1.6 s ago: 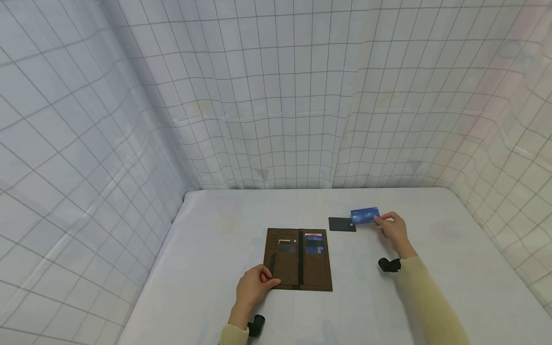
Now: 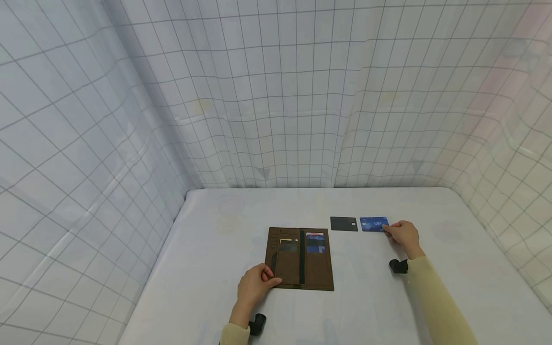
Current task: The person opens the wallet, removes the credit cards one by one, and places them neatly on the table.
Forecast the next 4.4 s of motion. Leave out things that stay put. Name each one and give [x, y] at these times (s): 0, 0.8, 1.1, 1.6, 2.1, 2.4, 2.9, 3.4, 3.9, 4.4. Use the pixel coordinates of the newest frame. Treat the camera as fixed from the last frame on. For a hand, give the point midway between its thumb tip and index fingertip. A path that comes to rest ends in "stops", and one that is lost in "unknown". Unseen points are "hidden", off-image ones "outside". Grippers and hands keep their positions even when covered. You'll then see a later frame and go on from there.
right hand: [377, 229] [377, 230] [377, 230] [377, 231] [373, 228] [357, 223] [312, 229] [291, 240] stops

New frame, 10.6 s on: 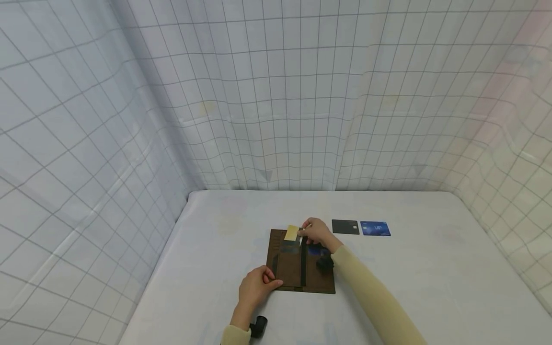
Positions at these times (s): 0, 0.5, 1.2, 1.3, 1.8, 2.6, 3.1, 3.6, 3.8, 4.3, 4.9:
gold card with black stripe: [294, 235] [294, 235] [297, 233] [298, 233] [302, 233] [329, 220] [363, 217] [389, 219] [395, 222] [406, 225] [410, 229]
right hand: [292, 231] [292, 231] [299, 230] [300, 231] [305, 232] [332, 222] [366, 220] [392, 223] [398, 225] [411, 229] [415, 235]

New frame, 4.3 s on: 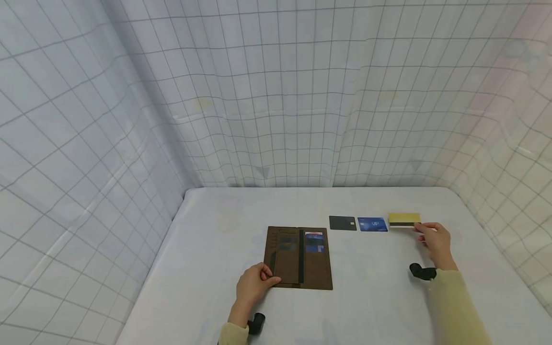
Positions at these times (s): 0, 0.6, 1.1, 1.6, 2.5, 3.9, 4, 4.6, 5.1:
right hand: [408, 225] [412, 231] [411, 233] [408, 236] [408, 236] [394, 228] [385, 226] [320, 228] [292, 239]

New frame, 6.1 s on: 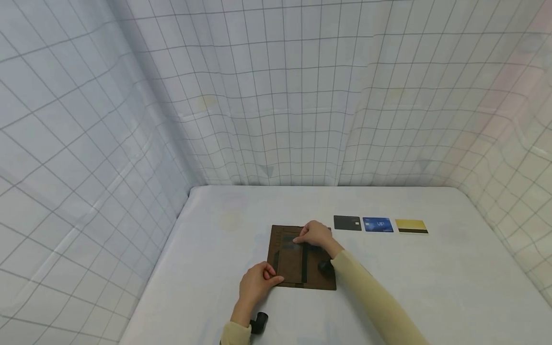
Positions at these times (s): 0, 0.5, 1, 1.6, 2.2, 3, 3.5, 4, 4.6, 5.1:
right hand: [289, 240] [289, 238] [290, 236] [289, 238] [290, 233] [289, 229] [290, 228] [291, 230] [291, 228] [295, 226]

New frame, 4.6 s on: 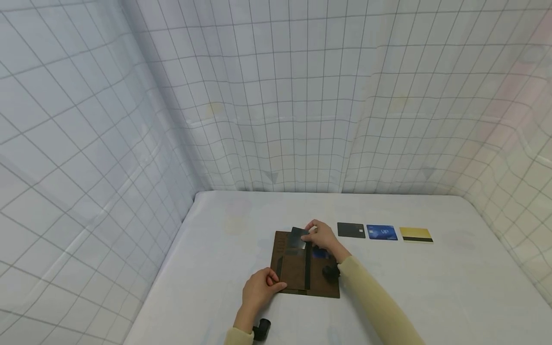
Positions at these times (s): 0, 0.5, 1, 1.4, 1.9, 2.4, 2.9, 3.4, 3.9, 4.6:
plain dark gray card: [298, 239] [300, 236] [301, 236] [303, 237] [307, 235] [313, 229] [329, 227] [342, 232] [350, 241] [352, 246]
right hand: [295, 233] [299, 232] [303, 235] [306, 237] [308, 235] [315, 232] [331, 230] [344, 236] [351, 244] [355, 249]

